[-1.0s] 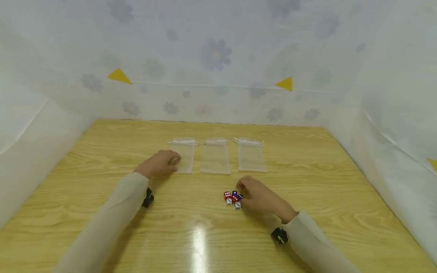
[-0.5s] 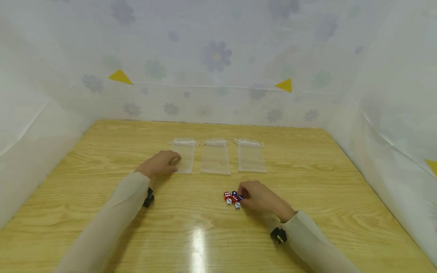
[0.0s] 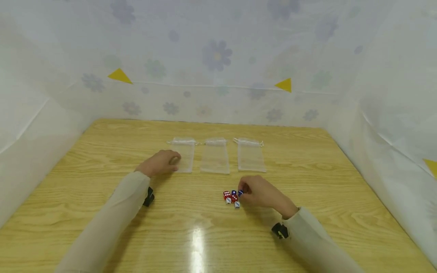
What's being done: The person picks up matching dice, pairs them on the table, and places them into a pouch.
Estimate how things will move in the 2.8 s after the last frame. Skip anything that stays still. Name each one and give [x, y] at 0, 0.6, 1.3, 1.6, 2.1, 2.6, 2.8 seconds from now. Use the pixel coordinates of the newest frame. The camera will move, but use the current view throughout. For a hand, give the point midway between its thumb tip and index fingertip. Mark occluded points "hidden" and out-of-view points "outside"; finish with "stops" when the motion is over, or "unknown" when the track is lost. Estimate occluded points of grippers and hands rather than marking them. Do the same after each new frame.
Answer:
blue die: [241, 193] [227, 190] [210, 198] stops
right hand: [243, 195] [229, 194] [212, 200] [211, 201] [213, 202] [227, 193] [236, 191]

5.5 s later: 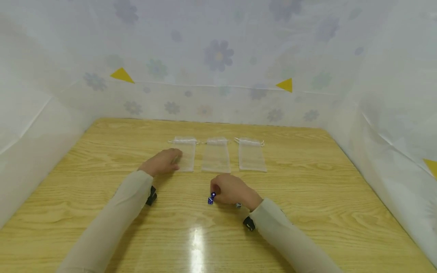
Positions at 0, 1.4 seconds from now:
right hand: [216, 198] [224, 159]

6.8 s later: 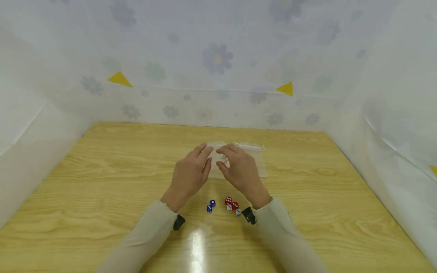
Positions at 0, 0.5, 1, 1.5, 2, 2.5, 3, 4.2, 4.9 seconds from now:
blue die: [212, 203] [212, 203] [212, 203] [213, 203] [218, 189] [223, 165] [221, 170] [218, 164] [217, 166]
sheer white drawstring pouch: [214, 158] [215, 157] [211, 155] [214, 158] [215, 158] [219, 164] stops
left hand: [214, 154] [210, 153] [206, 151] [210, 155] [211, 156] [217, 160] stops
right hand: [219, 157] [220, 160] [215, 191] [216, 202] [220, 191] [224, 168] [226, 165] [213, 201] [215, 206]

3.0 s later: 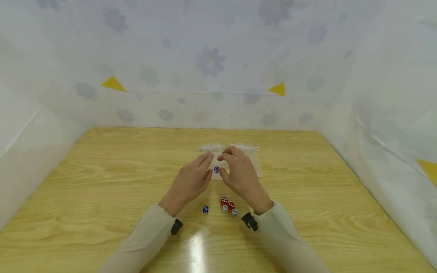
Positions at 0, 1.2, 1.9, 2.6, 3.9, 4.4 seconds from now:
blue die: [206, 209] [206, 209] [208, 204] [221, 174] [214, 166] [214, 168]
blue die: [216, 170] [213, 165] [213, 166] [213, 167] [208, 166] [208, 167]
right hand: [221, 165] [209, 202] [212, 206] [221, 175] [222, 167] [227, 158]

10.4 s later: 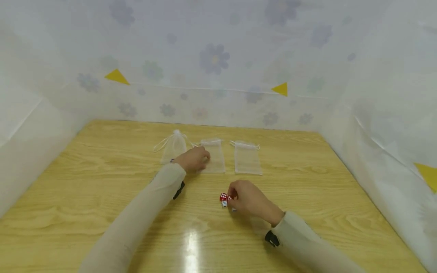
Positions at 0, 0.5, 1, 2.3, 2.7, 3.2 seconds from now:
red die: [230, 199] [205, 195] [202, 199] stops
red die: [223, 197] hidden hidden [208, 194] stops
left hand: [210, 163] [209, 163] [209, 163] [207, 164] [204, 165] [205, 154]
right hand: [232, 201] [208, 195] [212, 191] [212, 196] [215, 187] [228, 159]

